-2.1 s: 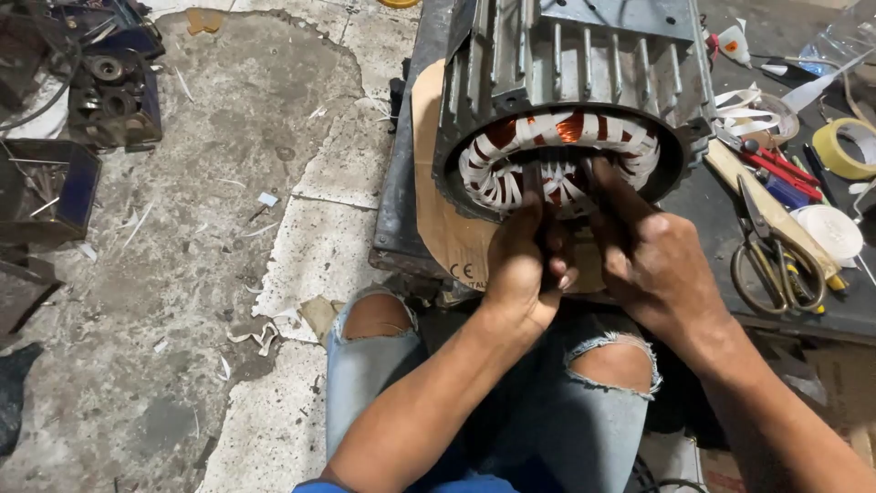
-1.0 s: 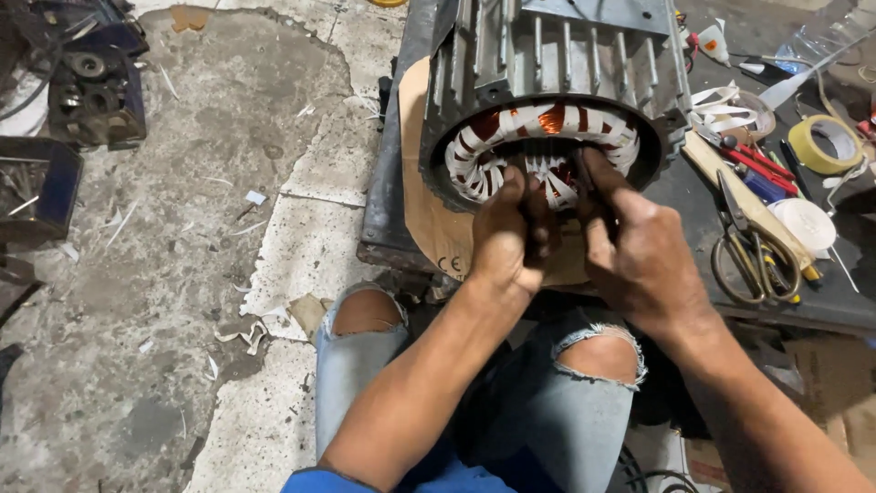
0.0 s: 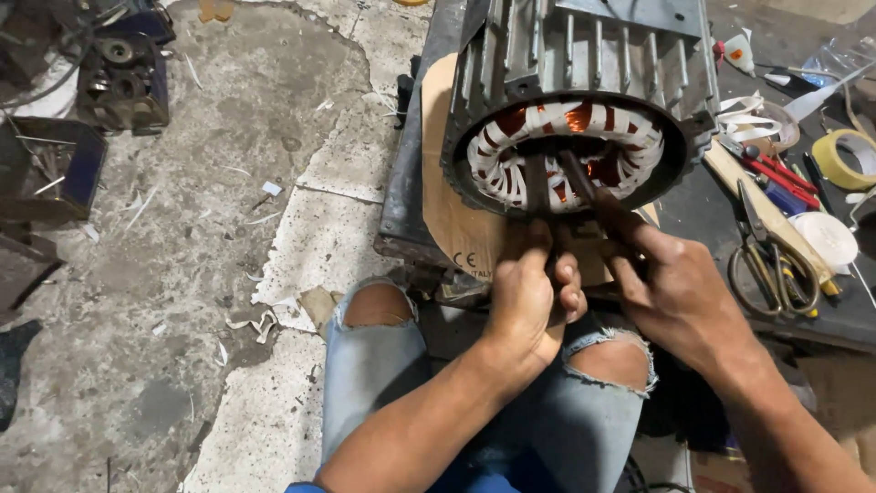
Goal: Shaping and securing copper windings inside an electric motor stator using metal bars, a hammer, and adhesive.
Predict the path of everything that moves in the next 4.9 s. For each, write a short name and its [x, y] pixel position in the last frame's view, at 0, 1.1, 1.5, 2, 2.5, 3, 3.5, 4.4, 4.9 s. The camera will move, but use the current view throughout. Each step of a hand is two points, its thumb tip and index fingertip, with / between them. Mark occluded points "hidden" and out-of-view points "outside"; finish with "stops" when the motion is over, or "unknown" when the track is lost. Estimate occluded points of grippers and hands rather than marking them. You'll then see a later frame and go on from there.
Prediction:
flat dark metal bar: [539, 208] [547, 204] [562, 198] [557, 201] [567, 188] [568, 180] [562, 210] [575, 192] [574, 211]
small black-handled hammer: [597, 208] [616, 206] [628, 215] [626, 218] [627, 198] [626, 199] [624, 204] [632, 191] [632, 207]
left hand: [539, 234]/[560, 247] [551, 239]/[572, 244] [555, 205]/[576, 215] [547, 198]/[564, 216] [561, 180]/[577, 192] [552, 164]/[574, 181] [572, 265]/[578, 251] [562, 182]/[583, 203] [571, 223]/[588, 230]
right hand: [623, 262]/[603, 201] [619, 261]/[626, 184] [642, 285]/[641, 232] [639, 288]/[654, 230] [634, 274]/[647, 189] [634, 268]/[639, 191] [653, 278]/[646, 197] [642, 255]/[643, 178] [662, 277]/[657, 211]

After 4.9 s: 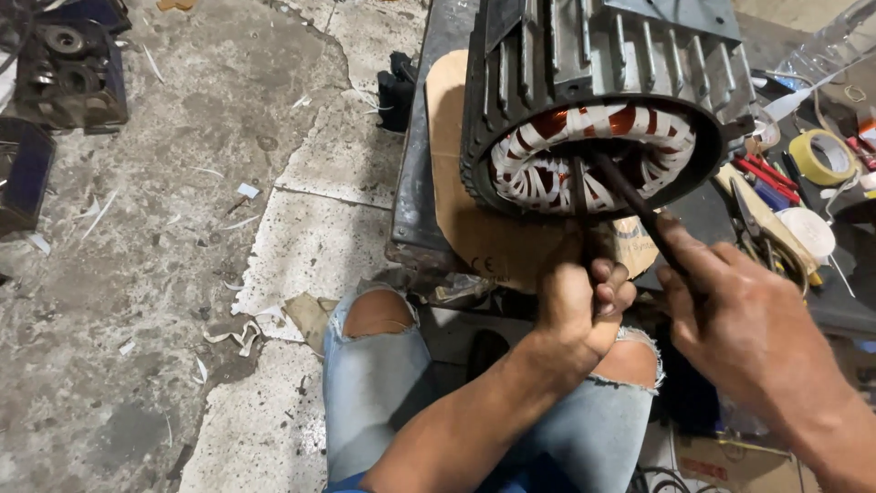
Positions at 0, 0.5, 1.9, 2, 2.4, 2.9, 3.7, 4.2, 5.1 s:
flat dark metal bar: [582, 219] [574, 235] [585, 223] [587, 224] [593, 223] [551, 218] [528, 203] stops
small black-handled hammer: [646, 216] [636, 233] [675, 214] [669, 218] [668, 218] [619, 225] [589, 217] [604, 212] [577, 231]
left hand: [578, 231]/[597, 239] [586, 278]/[591, 260] [600, 250]/[600, 244] [603, 254]/[603, 244] [597, 233]/[607, 237] [556, 242]/[578, 242] [526, 215]/[547, 220] [518, 200]/[539, 205] [520, 213]/[538, 223]
right hand: [680, 285]/[671, 220] [680, 312]/[668, 246] [713, 290]/[700, 218] [710, 295]/[696, 222] [707, 294]/[693, 223] [623, 298]/[632, 244] [588, 263]/[586, 231] [605, 252]/[612, 205] [575, 291]/[585, 244]

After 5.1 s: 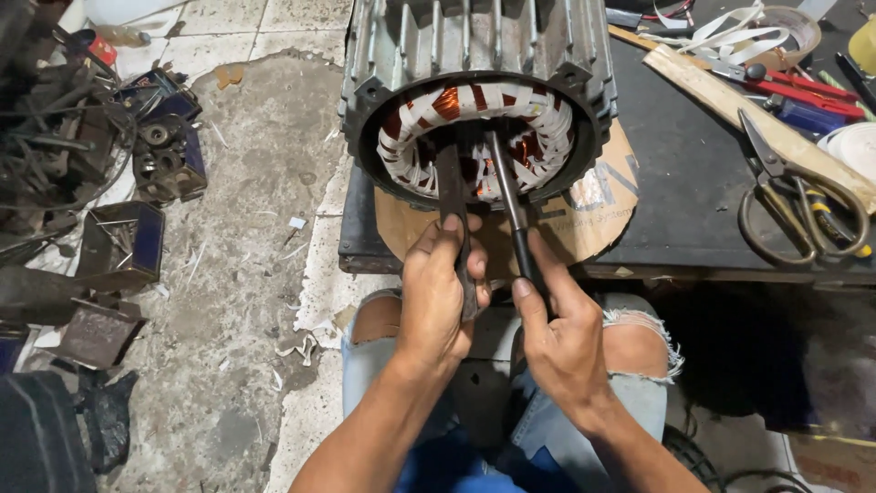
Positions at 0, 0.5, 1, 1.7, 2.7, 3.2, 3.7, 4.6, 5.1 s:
flat dark metal bar: [452, 205] [452, 200] [449, 210] [439, 200] [436, 203] [431, 203] [471, 238] [482, 346] [460, 341]
small black-handled hammer: [517, 226] [534, 205] [499, 229] [528, 203] [514, 214] [503, 222] [536, 240] [686, 304] [673, 295]
left hand: [446, 220]/[473, 225] [447, 213]/[470, 217] [445, 225]/[469, 229] [437, 212]/[459, 217] [433, 215]/[457, 221] [427, 215]/[449, 223] [472, 262]/[494, 270] [496, 399]/[504, 397] [475, 386]/[485, 381]
right hand: [521, 291]/[533, 238] [538, 249]/[543, 202] [504, 285]/[506, 236] [539, 257]/[536, 211] [520, 268]/[518, 224] [504, 282]/[502, 232] [532, 315]/[552, 250] [647, 394]/[682, 348] [660, 368]/[694, 328]

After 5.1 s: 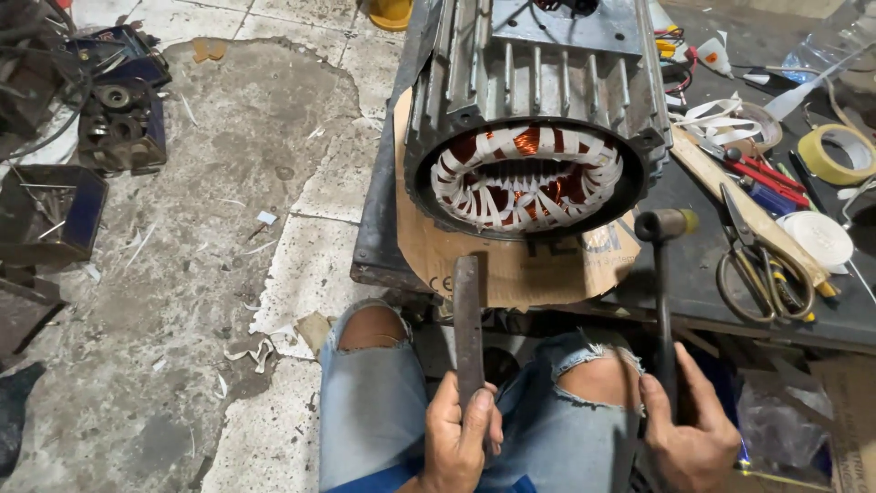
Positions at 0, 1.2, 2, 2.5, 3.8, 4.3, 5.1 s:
flat dark metal bar: [469, 349] [345, 125] [368, 183] [372, 203] [390, 197] stops
small black-handled hammer: [664, 322] [682, 234] stops
small white glue bottle with long nozzle: [787, 101] [787, 101] [787, 101] [772, 112] [605, 232] [590, 212] [586, 209]
left hand: [483, 395]/[491, 390] [390, 173]/[399, 188] [424, 223]/[410, 219] [419, 237]/[410, 225] [433, 234]/[429, 227] [432, 233]/[428, 235] [429, 236]/[426, 241]
right hand: [650, 387]/[682, 353] [548, 205]/[544, 219] [809, 111]/[833, 105] [777, 109]/[788, 110] [619, 246]/[609, 232] [608, 229]/[593, 215] [606, 221]/[588, 209]

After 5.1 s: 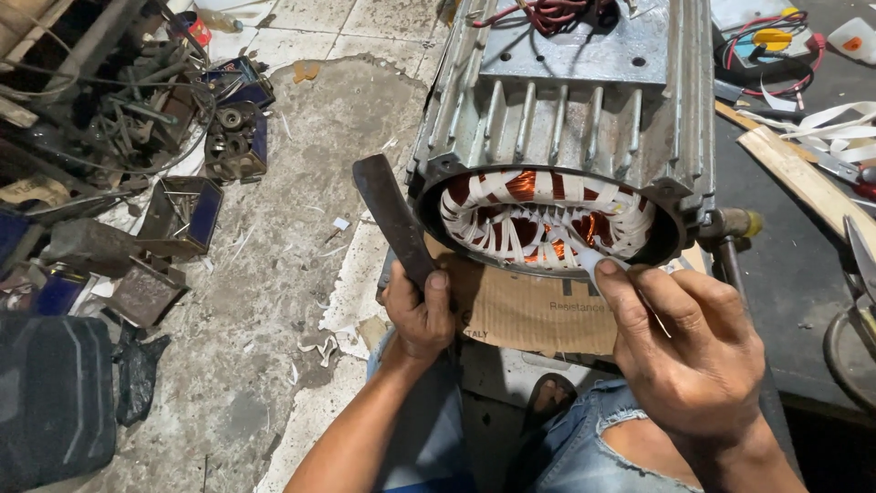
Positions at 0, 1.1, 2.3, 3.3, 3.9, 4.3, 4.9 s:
flat dark metal bar: [400, 229] [395, 227] [395, 221] [392, 218] [392, 220] [394, 225] [426, 256]
left hand: [436, 273]/[435, 276] [434, 273]/[434, 274] [435, 269]/[435, 266] [434, 266]/[433, 267] [432, 266]/[434, 263] [435, 268]/[434, 264] [465, 304]/[468, 299]
right hand: [636, 277]/[605, 266] [629, 268]/[606, 265] [636, 272]/[614, 269] [626, 269]/[614, 270] [631, 273]/[623, 274] [629, 269]/[625, 278] [630, 277]/[622, 282]

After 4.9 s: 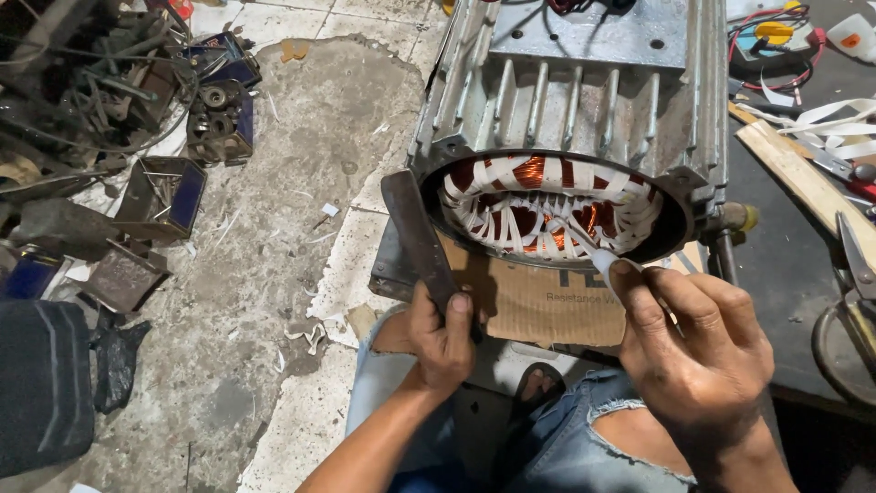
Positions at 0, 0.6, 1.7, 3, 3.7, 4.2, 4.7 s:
small white glue bottle with long nozzle: [608, 267] [606, 269] [619, 276] [625, 280] [630, 279] [625, 279] [632, 285]
right hand: [634, 273]/[627, 277] [645, 276]/[618, 277] [658, 278]/[637, 283] [671, 292]/[639, 284] [683, 298]/[639, 286] [674, 303]/[632, 284] [687, 312]/[636, 290]

